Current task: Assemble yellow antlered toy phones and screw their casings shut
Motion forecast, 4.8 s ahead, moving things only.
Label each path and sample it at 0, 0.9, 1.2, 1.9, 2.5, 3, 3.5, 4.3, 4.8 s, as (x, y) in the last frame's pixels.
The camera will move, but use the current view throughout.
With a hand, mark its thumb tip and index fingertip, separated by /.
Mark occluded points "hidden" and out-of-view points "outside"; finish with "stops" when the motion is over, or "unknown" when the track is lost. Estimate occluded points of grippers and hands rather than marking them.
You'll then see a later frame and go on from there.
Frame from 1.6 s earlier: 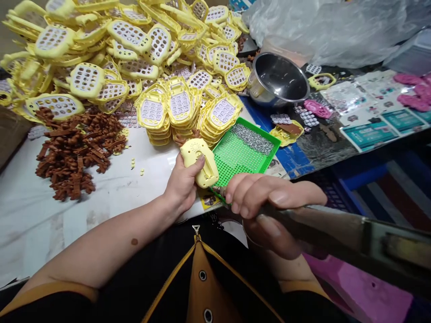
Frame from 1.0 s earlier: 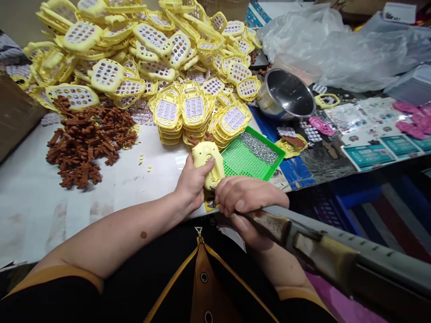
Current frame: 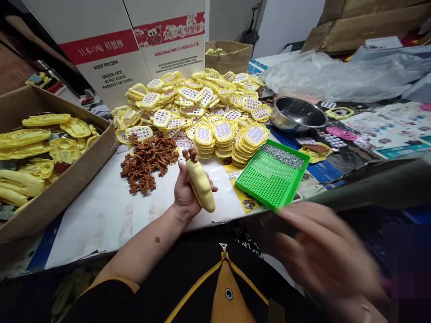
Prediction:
assembled yellow antlered toy phone: (200, 184) (174, 210) (133, 247) hidden hidden hidden hidden hidden hidden
yellow phone back casing: hidden hidden hidden hidden (21, 143) (67, 158) (58, 141) (169, 207) (179, 212)
circuit board with wired speaker: hidden hidden hidden hidden hidden hidden (71, 147) (183, 188) (191, 190)
yellow casing with wired green board: hidden hidden hidden hidden hidden (84, 176) (98, 161) (109, 168) (109, 168)
left hand: (180, 159)/(201, 173) (171, 209)/(174, 200) (127, 232)/(135, 223) (36, 170)/(27, 151) (20, 155)/(11, 139) (59, 162)/(61, 157) (59, 155)/(51, 146) (159, 217)/(170, 211) (173, 228)/(171, 192)
right hand: (250, 227)/(254, 205) (177, 216)/(190, 219) (172, 253)/(173, 246) (160, 243)/(161, 244) (153, 229)/(154, 229) (144, 232)/(147, 232) (136, 213)/(139, 211) (187, 191)/(186, 180) (198, 195)/(198, 187)

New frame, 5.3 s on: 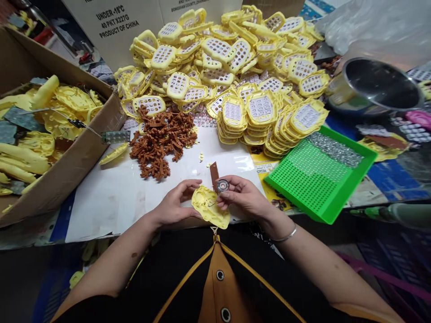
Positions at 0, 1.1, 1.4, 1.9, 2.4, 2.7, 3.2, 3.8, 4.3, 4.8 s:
yellow phone back casing: (210, 206) (194, 200) (194, 194) (201, 196) (199, 196) (199, 194) (181, 173) (194, 199) (198, 200) (197, 201)
circuit board with wired speaker: (215, 177) (208, 217) (207, 211) (211, 212) (212, 211) (213, 209) (200, 191) (208, 173) (207, 171) (213, 175)
left hand: (204, 218)/(204, 186) (195, 174)/(213, 173) (188, 174)/(208, 169) (193, 177)/(212, 169) (192, 176)/(212, 169) (200, 182)/(212, 171) (184, 162)/(182, 156) (201, 188)/(203, 183) (210, 189)/(205, 186) (206, 189)/(204, 183)
right hand: (221, 194)/(217, 185) (207, 193)/(200, 184) (214, 189)/(208, 181) (210, 184)/(208, 176) (211, 182)/(208, 177) (209, 181)/(205, 177) (199, 212)/(199, 167) (209, 176)/(203, 177) (206, 176)/(198, 169) (217, 173)/(219, 171)

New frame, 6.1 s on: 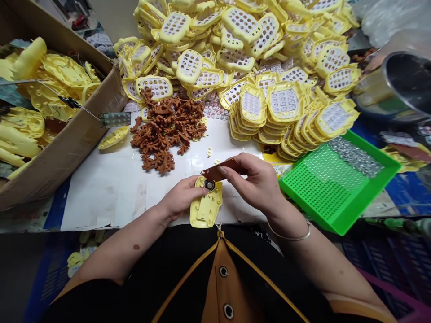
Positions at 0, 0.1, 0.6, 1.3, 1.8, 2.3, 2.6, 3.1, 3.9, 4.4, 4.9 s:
electric screwdriver: (409, 224) (409, 224) (409, 224) (409, 224) (409, 224) (409, 224) (409, 224) (409, 224) hidden hidden outside
yellow phone back casing: (205, 203) (206, 203) (204, 197) (202, 194) (196, 195) (196, 196) (198, 193) (198, 191) (199, 190) (216, 185) (315, 197)
circuit board with wired speaker: (220, 170) (220, 171) (209, 196) (207, 193) (202, 195) (200, 199) (201, 195) (199, 191) (199, 191) (215, 186) (315, 198)
left hand: (214, 190)/(213, 186) (214, 192)/(214, 186) (211, 188)/(211, 183) (209, 183)/(209, 176) (192, 186)/(202, 177) (202, 186)/(203, 177) (207, 189)/(204, 174) (209, 189)/(204, 175) (209, 187)/(204, 173) (229, 187)/(221, 172) (346, 206)/(327, 188)
right hand: (221, 170)/(220, 171) (222, 174)/(219, 173) (222, 205)/(211, 199) (215, 207)/(207, 201) (211, 207)/(204, 201) (198, 223)/(197, 185) (196, 215)/(199, 178) (204, 202)/(200, 174) (206, 191)/(200, 172) (343, 197)/outside outside

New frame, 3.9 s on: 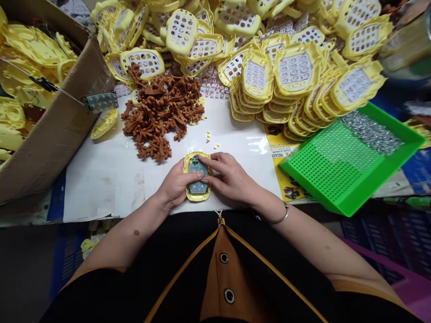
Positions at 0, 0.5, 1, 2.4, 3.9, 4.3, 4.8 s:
yellow phone back casing: (197, 177) (214, 171) (324, 178) (324, 175) (321, 176) (323, 171) (327, 158)
circuit board with wired speaker: (197, 178) (214, 172) (323, 179) (323, 177) (322, 179) (323, 173) (326, 160)
left hand: (207, 173)/(202, 159) (228, 172)/(221, 157) (359, 186)/(337, 168) (356, 179)/(333, 164) (355, 183)/(343, 168) (356, 175)/(338, 159) (358, 159)/(338, 146)

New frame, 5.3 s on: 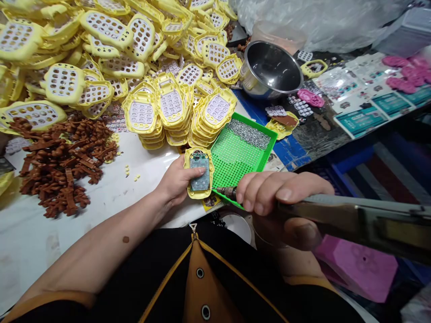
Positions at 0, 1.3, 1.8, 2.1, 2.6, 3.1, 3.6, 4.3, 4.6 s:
electric screwdriver: (337, 215) hidden (215, 233) stops
yellow phone back casing: (199, 172) (183, 185) (105, 231) (83, 236) (82, 246) (104, 244) (109, 242) (116, 246) (120, 246)
circuit board with wired speaker: (199, 174) (184, 187) (105, 233) (83, 238) (81, 250) (104, 246) (109, 244) (116, 248) (120, 248)
brown plastic antlers: hidden hidden hidden hidden (115, 213) (112, 210) (112, 215) (120, 217) (123, 221)
left hand: (212, 170)/(206, 160) (193, 183)/(192, 170) (109, 226)/(115, 207) (83, 232)/(96, 212) (80, 245)/(94, 223) (109, 242)/(119, 221) (115, 238)/(124, 218) (122, 246)/(131, 229) (126, 247)/(134, 231)
right hand: (296, 238)/(284, 204) (358, 282)/(348, 209) unknown

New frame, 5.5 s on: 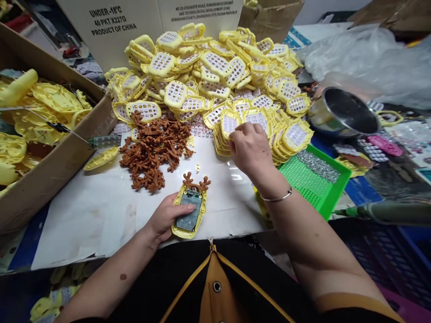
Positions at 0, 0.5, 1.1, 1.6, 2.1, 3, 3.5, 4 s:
yellow phone back casing: (189, 212) (178, 191) (180, 215) (174, 191) (194, 186) (194, 206) (199, 210) (203, 213)
circuit board with wired speaker: (189, 214) (177, 193) (179, 217) (178, 190) hidden hidden hidden hidden
brown plastic antlers: (196, 183) (181, 163) (192, 182) (175, 165) (200, 167) (189, 188) (192, 188) (192, 195)
yellow phone front casing with keypad: (230, 126) (200, 170) (213, 208) (202, 192) (204, 187) (199, 199) (204, 200) (208, 202)
left hand: (198, 207)/(197, 198) (184, 190)/(186, 180) (184, 213)/(194, 197) (173, 175)/(178, 166) (203, 189)/(196, 167) (202, 202)/(194, 189) (205, 200)/(204, 186) (205, 210)/(204, 190)
right hand: (229, 141)/(228, 142) (212, 194)/(207, 195) (225, 207)/(198, 199) (198, 208)/(192, 192) (191, 212)/(191, 188) (193, 213)/(196, 209) (199, 207)/(197, 205) (205, 208)/(200, 212)

